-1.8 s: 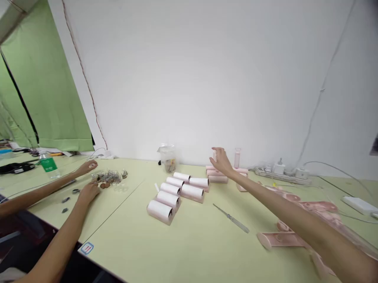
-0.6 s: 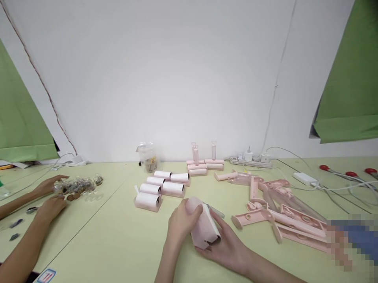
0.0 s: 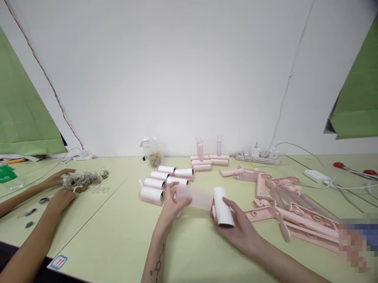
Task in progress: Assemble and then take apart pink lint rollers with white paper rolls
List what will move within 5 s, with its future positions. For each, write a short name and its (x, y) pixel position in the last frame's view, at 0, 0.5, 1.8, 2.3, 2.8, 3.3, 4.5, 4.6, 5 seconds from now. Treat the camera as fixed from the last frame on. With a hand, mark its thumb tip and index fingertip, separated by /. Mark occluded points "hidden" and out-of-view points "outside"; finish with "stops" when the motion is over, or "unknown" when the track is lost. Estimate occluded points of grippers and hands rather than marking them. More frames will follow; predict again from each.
white paper roll: (223, 207) (243, 196) (218, 206) (233, 209) (223, 206) (221, 214) (206, 207) stops
translucent roller cover: (195, 197) (224, 234) stops
left hand: (192, 197)/(181, 185) (188, 226)/(190, 200) (205, 195)/(203, 183) (227, 212)/(223, 193) (225, 217)/(230, 199) (210, 197)/(209, 187) (199, 191)/(193, 185) (201, 192)/(195, 185) (223, 217)/(201, 183)
right hand: (222, 198)/(214, 196) (240, 188)/(233, 181) (231, 198)/(219, 199) (236, 192)/(225, 189) (236, 194)/(223, 193) (228, 243)/(222, 184) (208, 186)/(207, 194) (209, 185)/(209, 193) (219, 194)/(217, 196)

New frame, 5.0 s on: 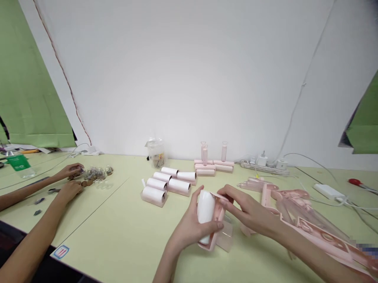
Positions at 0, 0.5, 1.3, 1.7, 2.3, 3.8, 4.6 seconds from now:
white paper roll: (206, 212) (224, 245) (217, 235) (218, 219) (220, 239) (229, 250) (233, 249)
translucent roller cover: (223, 237) (223, 237) (223, 237) (223, 242) (224, 248) (229, 256) (232, 254)
pink roller frame: (217, 220) (234, 266) (228, 250) (230, 226) (214, 223) (230, 237) (230, 235)
pink roller handle: hidden hidden hidden hidden hidden (244, 180) (235, 203)
left hand: (224, 225)/(204, 188) outside/(238, 230) (224, 265)/(221, 208) (224, 245)/(208, 189) (212, 252)/(200, 199) (230, 239)/(230, 215) (229, 254)/(224, 232)
right hand: (222, 201)/(219, 203) (248, 243)/(244, 249) (247, 248)/(230, 225) (232, 209)/(224, 204) (204, 221)/(196, 211) (236, 182)/(236, 180) (236, 207)/(228, 202)

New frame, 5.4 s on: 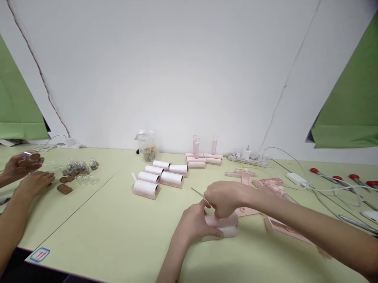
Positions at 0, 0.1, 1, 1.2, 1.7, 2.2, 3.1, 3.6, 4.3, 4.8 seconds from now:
white paper roll: (224, 232) (226, 230) hidden hidden (209, 229) (214, 227) (213, 226) (208, 223) (212, 199) (214, 186)
translucent roller cover: (222, 236) (222, 236) hidden hidden (210, 234) (214, 231) (213, 229) (208, 227) (192, 219) (213, 190)
pink roller frame: (221, 221) (222, 221) (220, 225) (222, 227) (208, 219) (217, 217) (216, 216) (217, 216) (218, 216) (215, 178)
pink roller handle: (217, 214) (218, 215) hidden hidden (209, 205) (211, 201) (209, 199) hidden hidden (220, 167)
pink heart-loop cap: hidden hidden hidden hidden hidden (242, 191) (214, 186) (214, 187) (212, 193) (227, 153)
left hand: (224, 239)/(212, 211) (225, 238)/(211, 209) (229, 235)/(207, 208) (232, 248)/(208, 208) (200, 240)/(202, 209) (224, 196)/(216, 203) (217, 205)/(214, 208) (225, 211)/(221, 204) (214, 193)/(213, 200) (166, 179)/(161, 172)
right hand: (221, 213)/(221, 216) (222, 215)/(224, 215) (223, 215)/(226, 220) (215, 217)/(221, 219) (245, 194)/(238, 190) (240, 192)/(242, 191) (209, 191)/(215, 194) (200, 192)/(189, 195) (200, 197)/(196, 199) (221, 158)/(217, 159)

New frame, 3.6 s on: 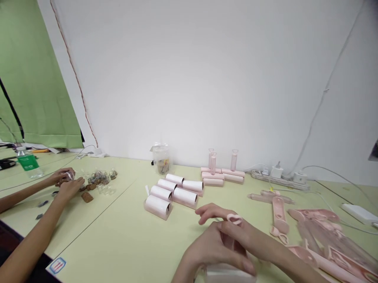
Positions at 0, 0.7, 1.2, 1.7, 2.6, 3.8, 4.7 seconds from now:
white paper roll: (227, 271) (231, 234) (234, 215) (237, 185) stops
translucent roller cover: (227, 278) (206, 262) (233, 220) (236, 188) stops
pink roller frame: (240, 263) (241, 267) (234, 206) (237, 179) stops
pink roller handle: hidden hidden (241, 193) (239, 169) stops
pink heart-loop cap: (234, 219) (233, 225) (250, 176) (241, 161) hidden hidden hidden
white paper roll: (158, 205) (158, 205) (158, 205) (158, 204) (232, 252) (251, 231) (208, 223)
translucent roller cover: (157, 212) (157, 212) (157, 212) (157, 214) (219, 246) (209, 255) (230, 279)
round pink end cap: hidden hidden hidden hidden hidden (237, 221) (223, 195)
left hand: (252, 257)/(245, 243) (235, 226)/(234, 233) (177, 204)/(173, 193) (159, 211)/(134, 197) (228, 274)/(223, 214) outside/(190, 232) (219, 225)/(205, 210)
right hand: (217, 224)/(203, 225) (217, 229)/(212, 230) (242, 181)/(238, 181) (236, 159)/(237, 157) unknown

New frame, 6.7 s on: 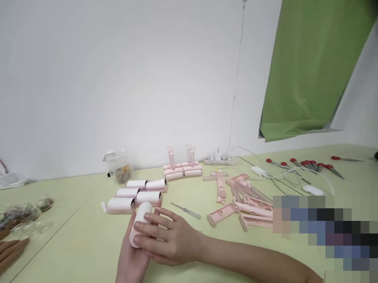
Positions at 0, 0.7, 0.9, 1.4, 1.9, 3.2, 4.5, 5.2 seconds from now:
white paper roll: (142, 222) (147, 227) (147, 228) (160, 228) (169, 236) (194, 257) (195, 238) (195, 256)
translucent roller cover: (186, 249) (186, 249) (186, 249) (186, 249) (186, 249) (186, 249) (210, 253) (197, 262)
pink roller frame: (223, 213) (218, 216) (213, 194) (171, 228) (180, 238) (208, 261) (195, 225) (195, 244)
round pink end cap: (136, 238) (149, 245) (150, 245) (166, 250) hidden hidden hidden hidden
right hand: (147, 256)/(134, 242) (216, 211)/(215, 211) (205, 185)/(202, 180) (166, 204)/(165, 207) (177, 212)/(172, 205) (201, 223)/(196, 222) (194, 229)/(188, 220) (199, 244)/(192, 232)

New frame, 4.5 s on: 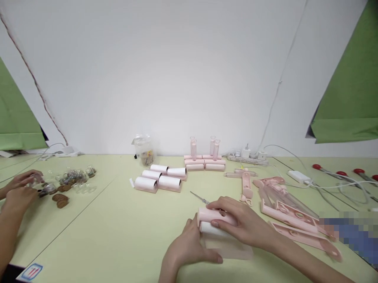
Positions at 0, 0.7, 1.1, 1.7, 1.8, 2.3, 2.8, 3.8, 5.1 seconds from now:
white paper roll: (213, 229) (211, 244) (222, 236) (219, 235) (220, 235) (220, 235) (227, 239) (216, 242) (220, 240)
translucent roller cover: (227, 246) (215, 247) (226, 238) (221, 237) (222, 236) (221, 236) (229, 241) (225, 251) (222, 241)
pink roller frame: (217, 216) (213, 234) (222, 225) (219, 224) (220, 225) (218, 224) (221, 230) (216, 230) (225, 229)
pink roller handle: hidden hidden (255, 177) (218, 178) (221, 206) (222, 217) (219, 216) (213, 215) (216, 208)
pink heart-loop cap: hidden hidden hidden hidden hidden hidden hidden (243, 158) (221, 193)
left hand: (220, 264)/(206, 221) (212, 257)/(204, 227) (211, 240)/(215, 221) (210, 244)/(203, 215) (211, 244)/(205, 221) (212, 244)/(202, 212) (224, 254)/(203, 213) (202, 251)/(203, 223) (227, 206)/(222, 213)
right hand: (214, 220)/(207, 210) (218, 235)/(210, 222) (250, 173)/(254, 180) (221, 182)/(217, 180) (224, 203)/(219, 199) (228, 217)/(238, 220) (223, 219)/(225, 221) (243, 163)/(237, 165) (219, 200)/(211, 191)

